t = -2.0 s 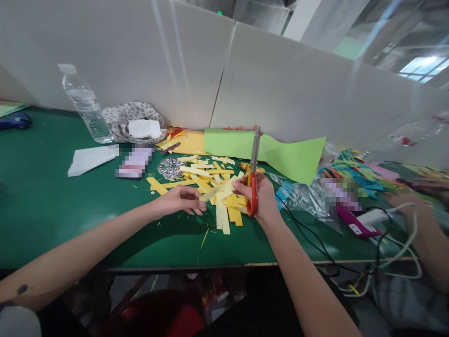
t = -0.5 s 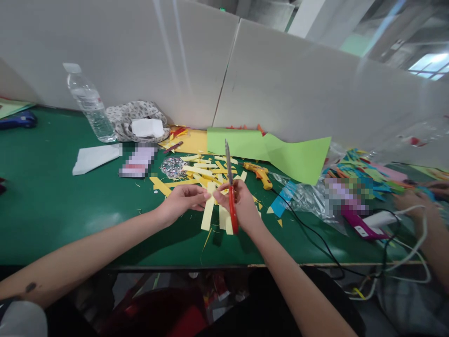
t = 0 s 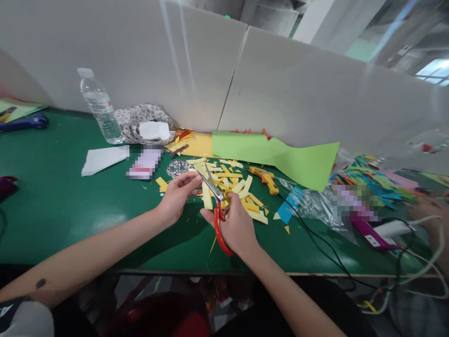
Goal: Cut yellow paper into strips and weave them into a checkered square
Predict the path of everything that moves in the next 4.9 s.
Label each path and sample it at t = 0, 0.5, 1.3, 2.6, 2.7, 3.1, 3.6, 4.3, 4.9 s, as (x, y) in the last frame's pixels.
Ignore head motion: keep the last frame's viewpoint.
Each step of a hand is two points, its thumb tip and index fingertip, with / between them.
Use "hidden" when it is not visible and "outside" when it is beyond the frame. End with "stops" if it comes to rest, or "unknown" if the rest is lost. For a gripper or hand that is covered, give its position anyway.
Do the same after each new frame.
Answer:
red and yellow handled scissors: (220, 203) (219, 201) (217, 202) (220, 200) (220, 200) (220, 200) (238, 189) (228, 201) (239, 191)
pale yellow paper strip: (206, 188) (207, 188) (208, 189) (209, 186) (209, 187) (208, 188) (209, 233) (212, 213) (216, 190)
left hand: (202, 178)/(200, 178) (204, 181)/(202, 181) (205, 181)/(204, 182) (207, 182)/(206, 186) (207, 183)/(206, 186) (207, 184)/(205, 187) (221, 222)/(219, 223) (211, 206)/(215, 204) (219, 211)/(216, 205)
right hand: (207, 210)/(224, 197) (207, 208)/(223, 197) (207, 207)/(223, 203) (209, 204)/(226, 204) (210, 203)/(226, 203) (209, 204)/(227, 206) (220, 199)/(234, 199) (213, 220)/(224, 206) (218, 200)/(231, 196)

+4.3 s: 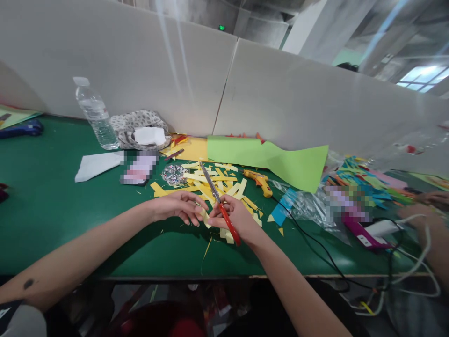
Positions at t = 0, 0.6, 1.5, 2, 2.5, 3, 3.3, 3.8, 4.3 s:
red and yellow handled scissors: (220, 204) (230, 194) (216, 202) stops
pale yellow paper strip: (205, 216) (208, 193) (186, 169) (186, 170) (185, 171) (186, 171) (187, 172) (185, 173) (184, 174)
left hand: (204, 209)/(207, 208) (212, 214)/(209, 208) (199, 189)/(195, 188) (200, 191)/(197, 187) (200, 191)/(197, 188) (200, 192)/(198, 189) (200, 192)/(198, 189) (200, 191)/(199, 188) (195, 185)/(195, 177)
right hand: (206, 223)/(216, 209) (210, 203)/(223, 199) (205, 211)/(219, 197) (205, 212)/(219, 197) (206, 213)/(219, 198) (204, 213)/(217, 205) (201, 214)/(219, 212) (200, 213)/(222, 216) (202, 212)/(223, 214)

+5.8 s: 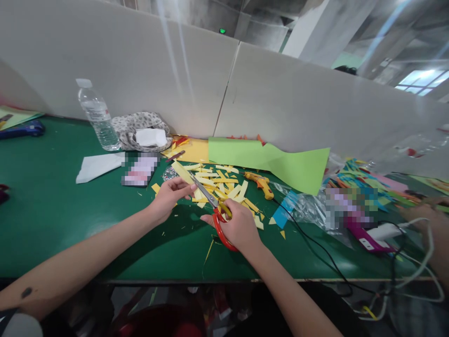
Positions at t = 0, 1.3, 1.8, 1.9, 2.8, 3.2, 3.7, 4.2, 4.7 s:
red and yellow handled scissors: (215, 205) (215, 206) (230, 197) (234, 196) (224, 199) (224, 198) (234, 195) (246, 192) (216, 207)
pale yellow paper strip: (187, 179) (188, 185) (192, 187) (195, 188) (203, 195) (204, 196) (202, 193) (207, 219) (177, 240)
left hand: (198, 188)/(194, 189) (199, 192)/(195, 194) (202, 196)/(198, 197) (202, 198)/(198, 197) (207, 209)/(200, 203) (207, 207)/(201, 203) (204, 196)/(201, 196) (212, 214)/(212, 217) (181, 243)/(181, 240)
right hand: (203, 215)/(224, 216) (203, 214)/(221, 213) (215, 203)/(232, 208) (215, 204)/(227, 206) (203, 214)/(215, 206) (205, 214)/(216, 206) (215, 199)/(224, 202) (222, 203)/(232, 200) (196, 225)/(209, 218)

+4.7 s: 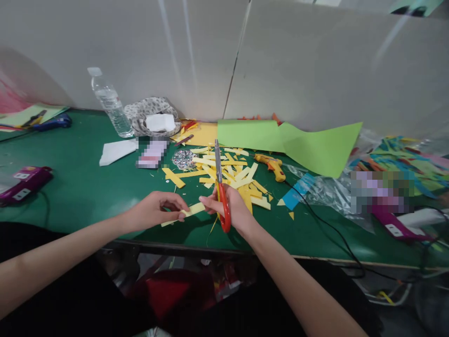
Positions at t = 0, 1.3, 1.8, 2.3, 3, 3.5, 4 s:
red and yellow handled scissors: (220, 185) (223, 177) (222, 178) (222, 178) (223, 177) (240, 170) (273, 158)
pale yellow paper strip: (184, 213) (192, 191) (191, 190) (192, 189) (194, 188) (210, 179) (205, 161)
left hand: (187, 215)/(188, 213) (178, 191)/(177, 184) (176, 189)/(173, 182) (178, 189)/(176, 187) (177, 187)/(175, 189) (169, 176)/(167, 177) (152, 172)/(169, 166)
right hand: (200, 201)/(213, 195) (203, 188)/(218, 186) (202, 190)/(217, 185) (202, 188)/(218, 185) (205, 187)/(220, 184) (219, 179)/(235, 176) (258, 153)/(257, 161)

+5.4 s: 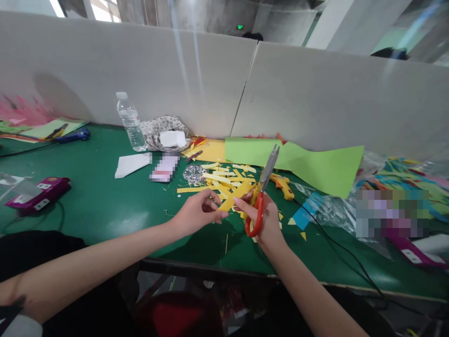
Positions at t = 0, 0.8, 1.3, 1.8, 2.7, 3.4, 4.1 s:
red and yellow handled scissors: (260, 190) (249, 192) (245, 196) (247, 199) (247, 200) (249, 198) (261, 190)
golden yellow paper strip: (234, 198) (224, 212) (219, 216) (224, 218) (223, 220) (224, 217) (230, 206)
left hand: (228, 214)/(218, 205) (219, 240)/(218, 224) (221, 228)/(215, 219) (228, 228)/(220, 222) (228, 229)/(222, 224) (228, 242)/(222, 235) (209, 222)/(211, 216)
right hand: (234, 199)/(248, 196) (228, 203)/(241, 201) (223, 207)/(236, 203) (224, 208)/(239, 205) (223, 210)/(238, 206) (226, 205)/(241, 202) (237, 195)/(251, 195)

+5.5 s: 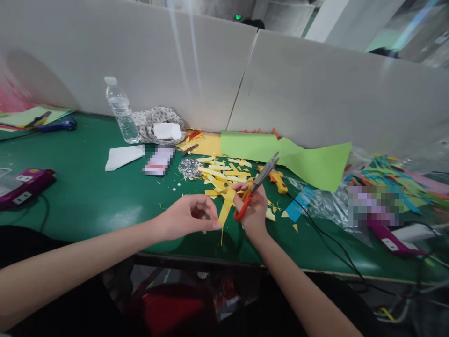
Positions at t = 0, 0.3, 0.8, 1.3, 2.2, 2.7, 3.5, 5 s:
red and yellow handled scissors: (253, 188) (265, 179) (236, 187) (277, 177) (256, 186) (251, 189) (239, 192) (257, 182)
golden yellow paper strip: (227, 207) (223, 199) (212, 199) (229, 192) (214, 210) (213, 206) (218, 202) (218, 206)
left hand: (223, 228)/(213, 221) (212, 214)/(204, 208) (208, 202)/(209, 180) (175, 177)/(184, 171) (217, 223)/(210, 211) (211, 202)/(214, 213) (214, 225)/(202, 212) (211, 221)/(196, 214)
right hand: (232, 193)/(243, 190) (244, 184)/(255, 184) (213, 200)/(227, 194) (250, 179)/(263, 183) (230, 194)/(240, 190) (229, 208)/(236, 197) (212, 202)/(227, 201) (229, 190)/(243, 190)

